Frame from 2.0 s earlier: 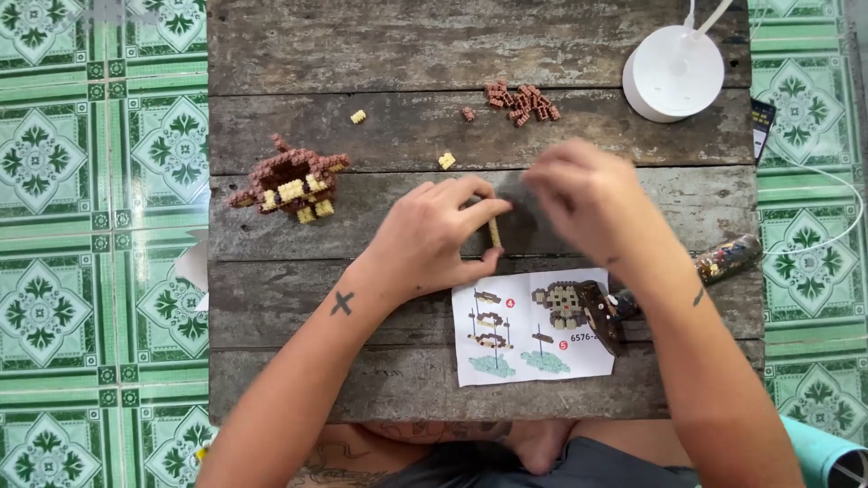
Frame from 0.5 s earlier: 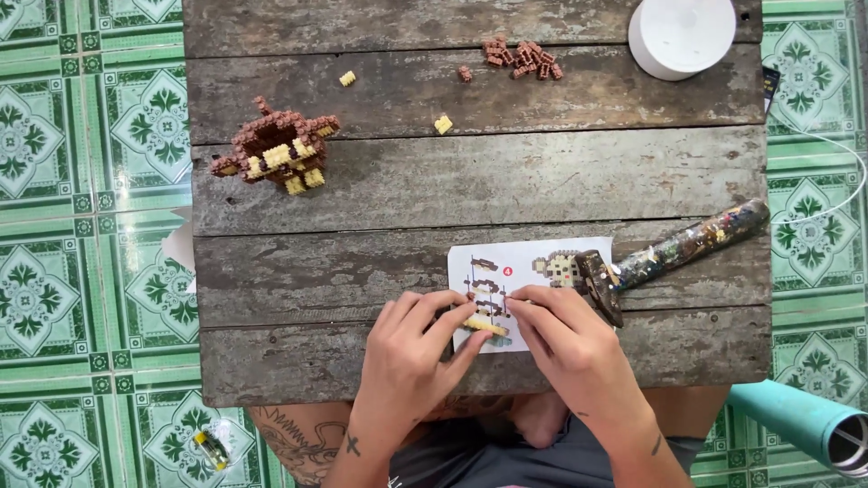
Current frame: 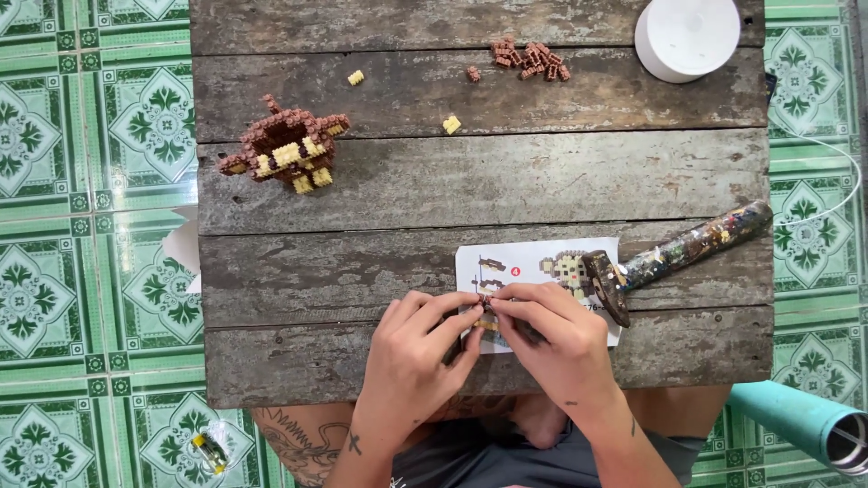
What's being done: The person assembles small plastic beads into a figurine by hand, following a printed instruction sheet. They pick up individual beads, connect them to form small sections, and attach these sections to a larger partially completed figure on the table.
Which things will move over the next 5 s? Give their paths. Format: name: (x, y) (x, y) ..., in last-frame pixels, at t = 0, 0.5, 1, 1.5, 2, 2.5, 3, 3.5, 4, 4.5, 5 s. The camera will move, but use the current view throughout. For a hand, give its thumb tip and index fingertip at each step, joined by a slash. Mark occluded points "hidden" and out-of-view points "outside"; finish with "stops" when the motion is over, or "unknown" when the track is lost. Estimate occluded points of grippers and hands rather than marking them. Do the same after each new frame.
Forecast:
small brown brick: hidden hidden hidden hidden hidden hidden (517, 308) (497, 304) stops
right hand: (502, 306)/(497, 307) (500, 305)/(497, 311) (496, 321)/(496, 303) (550, 75)/(533, 65) (543, 141)/(540, 132) (539, 288)/(546, 283) (529, 322)/(520, 309) (509, 309)/(501, 303) stops

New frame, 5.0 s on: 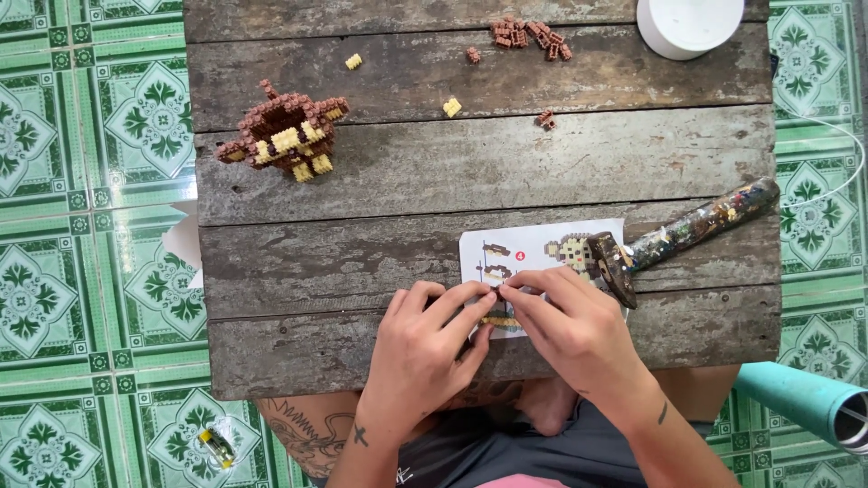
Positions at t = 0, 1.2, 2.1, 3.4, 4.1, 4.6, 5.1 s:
small brown brick: (548, 123) hidden (506, 289) (514, 298) (512, 296) (512, 295) hidden
small brown brick: (544, 118) (544, 118) (544, 118) hidden (529, 297) (518, 299) (515, 297)
right hand: (517, 295)/(506, 290) (528, 224)/(525, 213) (514, 298)/(521, 298) (539, 149)/(537, 142) (549, 315)/(535, 299) (533, 317)/(526, 309) (526, 311)/(523, 307)

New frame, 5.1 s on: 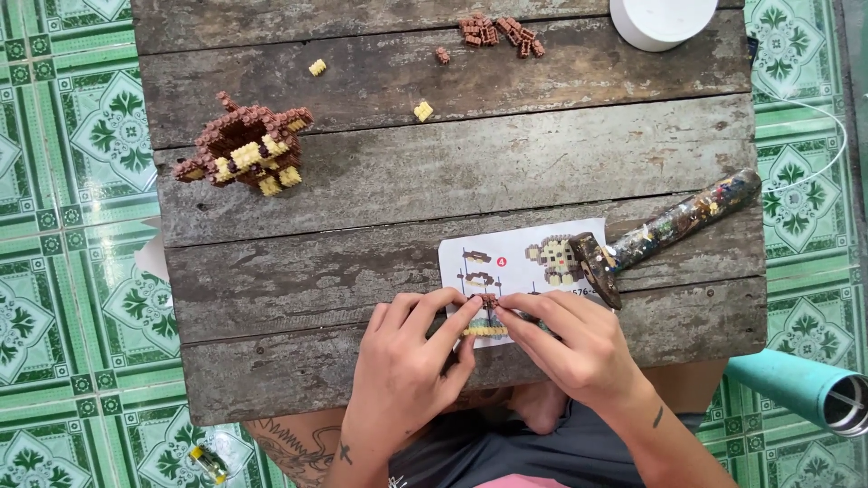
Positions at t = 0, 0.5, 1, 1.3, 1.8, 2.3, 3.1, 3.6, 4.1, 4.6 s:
small brown brick piece: (442, 56) (442, 56) (442, 56) (442, 56) (442, 56) (442, 56) (464, 47) (479, 42) (480, 32) (482, 33)
left hand: (469, 330)/(476, 305) (467, 330)/(476, 305) (469, 329)/(477, 302) (468, 329)/(478, 302) (471, 334)/(476, 307) (463, 321)/(469, 294) (444, 75)/(436, 63) (468, 37)/(469, 22) stops
right hand: (507, 319)/(504, 315) (509, 321)/(503, 314) (509, 315)/(502, 312) (507, 315)/(501, 309) (571, 303)/(567, 266) (576, 275)/(572, 261) (494, 56)/(496, 50) (509, 38)/(501, 15) (500, 34)/(495, 21) (497, 28)/(491, 19)

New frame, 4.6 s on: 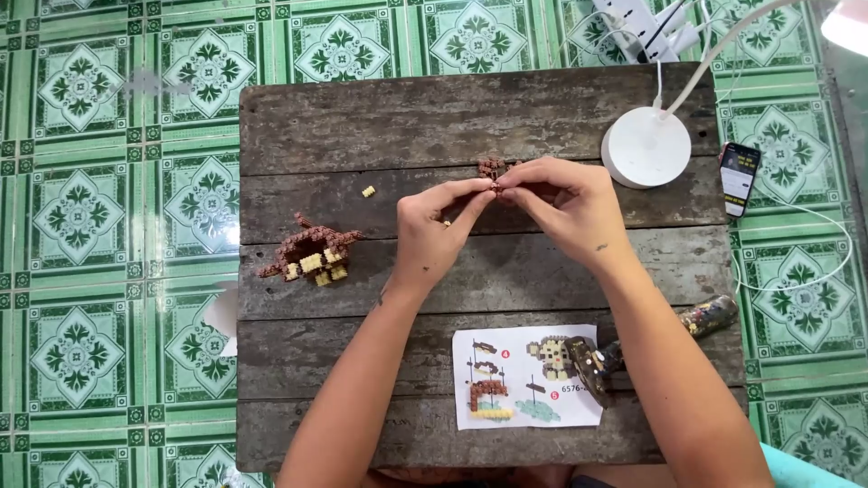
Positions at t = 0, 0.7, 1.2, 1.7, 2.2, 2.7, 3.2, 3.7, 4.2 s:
right hand: (508, 186)/(503, 181) (509, 187)/(503, 181) (543, 166)/(534, 162) (535, 179)/(521, 172) (525, 172)/(519, 165) (512, 180)/(513, 169) (516, 183)/(516, 165) (507, 197)/(508, 180) (506, 200)/(500, 186)

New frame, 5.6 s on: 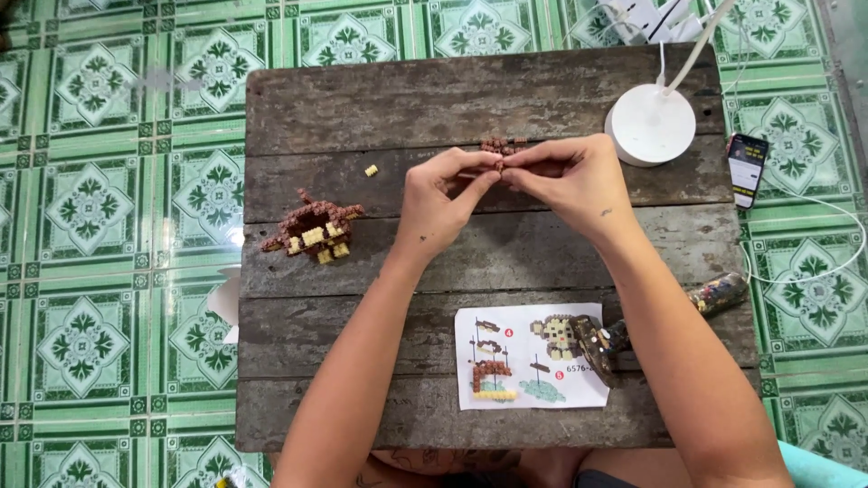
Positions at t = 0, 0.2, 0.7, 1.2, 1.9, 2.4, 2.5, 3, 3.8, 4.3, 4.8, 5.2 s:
small brown brick piece: (499, 165) (501, 168) (528, 139) (525, 242) (522, 372) (525, 369) (525, 371) (508, 376) stops
left hand: (497, 170)/(499, 153) (503, 172)/(504, 156) (520, 368)/(519, 346) (496, 397)/(490, 370) (490, 393)/(483, 373) stops
right hand: (503, 175)/(507, 158) (505, 174)/(511, 157) (534, 139)/(530, 133) (547, 355)/(543, 334) (529, 394)/(522, 382) (535, 393)/(521, 378) (535, 393)/(522, 379) (518, 391)/(511, 379) (517, 391)/(510, 379) (520, 392)/(510, 379) (520, 389)/(510, 384) (521, 392)/(509, 388)

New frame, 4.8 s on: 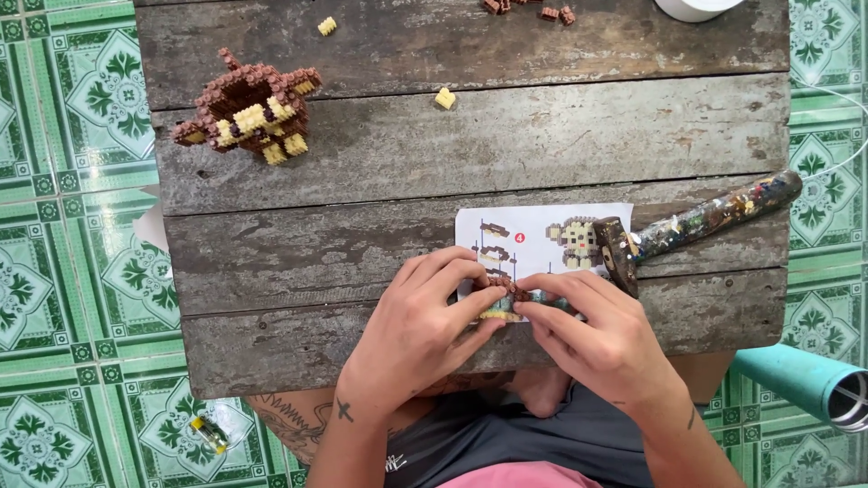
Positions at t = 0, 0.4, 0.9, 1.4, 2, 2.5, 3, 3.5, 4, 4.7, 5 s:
long yellow brick strip: (500, 314) (500, 314) (500, 314) (500, 314) (499, 321) (517, 333) (523, 333) (513, 333) (516, 330) (502, 314) (497, 311)
small brown brick: hidden hidden hidden hidden (481, 296) (494, 310) (502, 310) (495, 310) (493, 308) hidden hidden
small brown brick: (495, 279) (494, 281) (495, 281) (498, 282) (496, 287) (509, 300) (516, 298) (508, 298) (509, 296) hidden hidden
small brown brick: (505, 282) (504, 282) (505, 282) (510, 287) (509, 291) (522, 300) (528, 299) (520, 300) (522, 298) hidden hidden
small brown brick: hidden hidden hidden (518, 291) (520, 294) (533, 302) (538, 301) (532, 301) (534, 301) hidden hidden
small brown brick piece: (517, 296) (516, 297) (515, 297) (522, 302) (524, 305) (540, 313) (547, 312) (539, 312) (541, 308) hidden hidden
small brown brick: hidden hidden hidden hidden hidden hidden (490, 23) (473, 287) (478, 290) (480, 281) (480, 280)
left hand: (503, 313)/(499, 293) (503, 313)/(498, 292) (503, 313)/(496, 293) (506, 316)/(496, 295) (475, 278)/(472, 261) (483, 33)/(489, 4) (481, 39)/(481, 37) (480, 300)/(481, 274) (482, 301)/(480, 280) (469, 294)/(477, 279) (468, 292)/(475, 281)
right hand: (534, 310)/(522, 305) (535, 312)/(519, 309) (533, 307)/(517, 311) (540, 336)/(521, 312) (538, 331)/(524, 319) (539, 340)/(542, 334) (542, 334)/(548, 328) (536, 333)/(536, 323) (530, 339)/(538, 320) (496, 317)/(495, 295) (496, 316)/(494, 293)

